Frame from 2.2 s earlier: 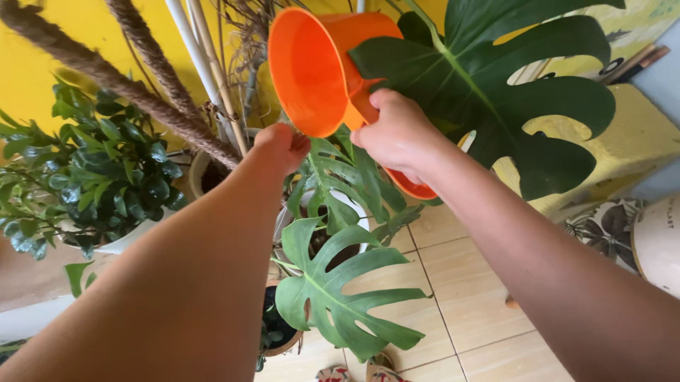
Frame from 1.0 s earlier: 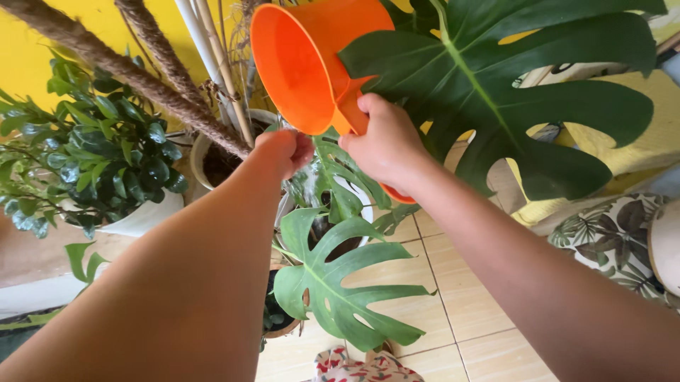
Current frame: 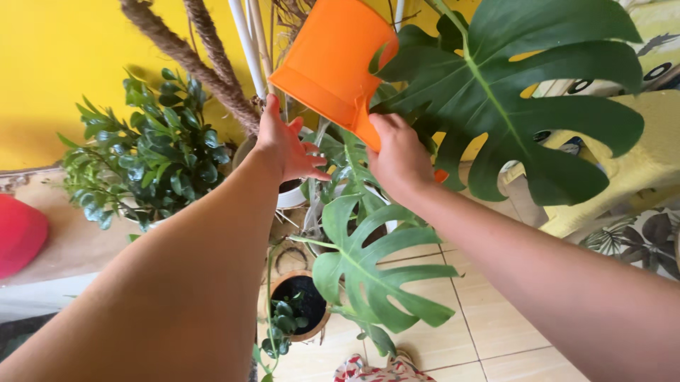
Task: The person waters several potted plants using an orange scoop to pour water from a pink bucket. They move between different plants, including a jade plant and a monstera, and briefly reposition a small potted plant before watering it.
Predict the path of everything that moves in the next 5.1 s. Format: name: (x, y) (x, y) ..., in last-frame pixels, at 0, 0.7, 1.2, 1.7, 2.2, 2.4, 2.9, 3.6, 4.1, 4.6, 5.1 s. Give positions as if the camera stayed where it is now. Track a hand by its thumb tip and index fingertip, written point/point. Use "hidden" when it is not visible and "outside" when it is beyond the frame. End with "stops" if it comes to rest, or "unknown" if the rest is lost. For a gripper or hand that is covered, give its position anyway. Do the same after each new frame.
orange plastic scoop: (335, 62) (336, 96) (289, 198) (69, 311) outside outside outside outside outside outside outside
left hand: (270, 92)/(299, 121) (202, 146)/(250, 154) (80, 321)/(164, 272) outside outside outside outside outside outside outside outside
right hand: (370, 148)/(372, 117) (363, 161)/(353, 157) (321, 238)/(310, 240) (114, 332)/(111, 341) outside outside outside outside outside outside outside

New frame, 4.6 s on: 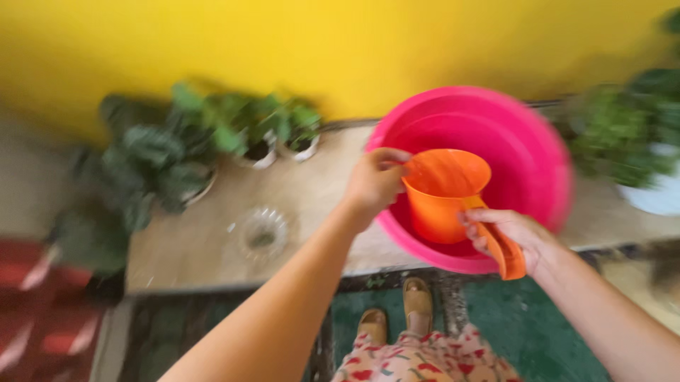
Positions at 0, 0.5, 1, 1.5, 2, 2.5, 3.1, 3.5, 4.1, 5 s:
orange plastic scoop: (446, 196) outside outside hidden hidden hidden hidden outside outside outside
left hand: (399, 171)/(407, 160) (603, 205)/(619, 193) outside unknown
right hand: (470, 213)/(462, 218) outside outside unknown

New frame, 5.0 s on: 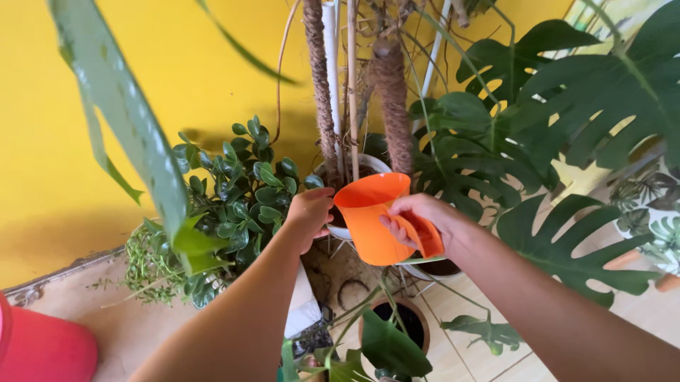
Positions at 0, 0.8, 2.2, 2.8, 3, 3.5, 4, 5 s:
orange plastic scoop: (378, 219) (392, 235) (402, 231) (384, 209) (385, 195) (402, 240) (408, 219) (390, 218)
left hand: (330, 202)/(333, 191) (329, 207)/(324, 190) (327, 212)/(333, 192) (330, 214)/(335, 197) (327, 215)/(332, 197) (325, 214)/(330, 195) (324, 218)/(334, 200) (320, 218)/(328, 201)
right hand: (394, 212)/(394, 212) (396, 204)/(394, 205) (433, 258)/(412, 251) (376, 174)/(374, 179) (374, 154)/(373, 162) (411, 211)/(403, 219) (395, 169)/(397, 170) (356, 180)/(360, 178)

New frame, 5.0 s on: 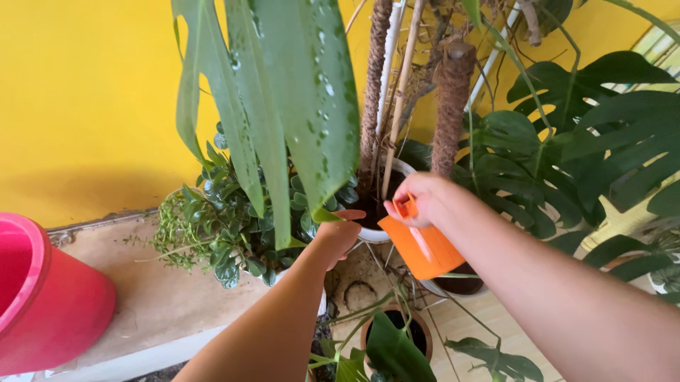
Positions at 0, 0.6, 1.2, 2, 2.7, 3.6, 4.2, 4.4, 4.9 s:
orange plastic scoop: (423, 242) (432, 246) (561, 200) (484, 86) (486, 245) outside outside outside outside
pink plastic bucket: (45, 295) (45, 295) (45, 295) (45, 295) (45, 295) (45, 295) (45, 295) (45, 295) (89, 287)
left hand: (354, 230)/(364, 214) (354, 228)/(361, 215) (359, 196)/(360, 193) (368, 162)/(369, 147) (257, 274)/(264, 259) outside outside outside outside
right hand: (394, 199)/(398, 197) (426, 225)/(429, 222) (573, 258)/(562, 252) (463, 149)/(467, 127) (444, 335)/(467, 313) outside/(23, 325) (41, 309)/(63, 289) (42, 298)/(65, 272) (59, 313)/(83, 299)

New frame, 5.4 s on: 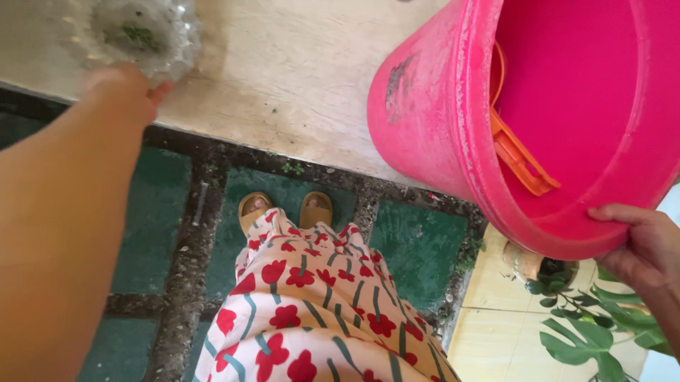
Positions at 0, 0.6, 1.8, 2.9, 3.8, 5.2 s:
pink plastic bucket: (542, 117) (494, 41) hidden hidden hidden hidden
clear glass dish: (136, 30) outside hidden (570, 116) (551, 132) hidden
left hand: (124, 65)/(124, 68) (33, 63)/(24, 42) outside (465, 111)/(428, 89) (445, 167)/(438, 159) outside
right hand: (600, 208)/(585, 188) (561, 147)/(544, 122) outside (554, 157)/(554, 151) (555, 151)/(544, 157) outside

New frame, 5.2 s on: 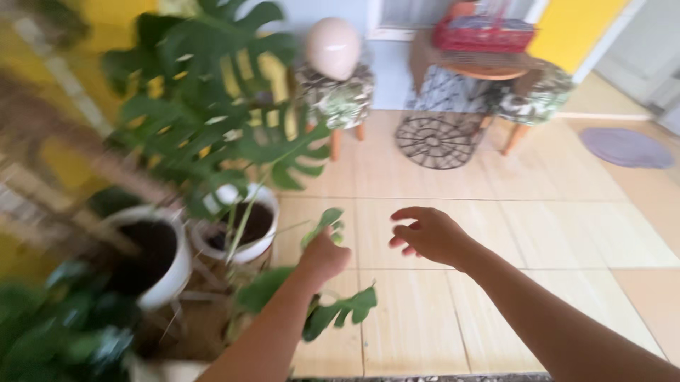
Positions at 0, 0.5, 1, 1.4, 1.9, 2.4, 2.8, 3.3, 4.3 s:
small plant in terracotta pot: (461, 11) (461, 11) (461, 11) (461, 11) (461, 11) (463, 23) (465, 11) outside (395, 96)
left hand: (345, 249)/(330, 225) (437, 138)/(424, 127) (461, 69)/(448, 69) (457, 14)/(451, 24) outside/(449, 10) (460, 12)/(452, 23) (462, 3)/(457, 11) outside (407, 93)/(405, 108)
right hand: (407, 233)/(393, 224) (514, 143)/(505, 143) (506, 40)/(498, 50) outside/(491, 5) outside/(481, 0) (468, 20)/(469, 28) (471, 11)/(471, 11) outside (384, 87)/(382, 94)

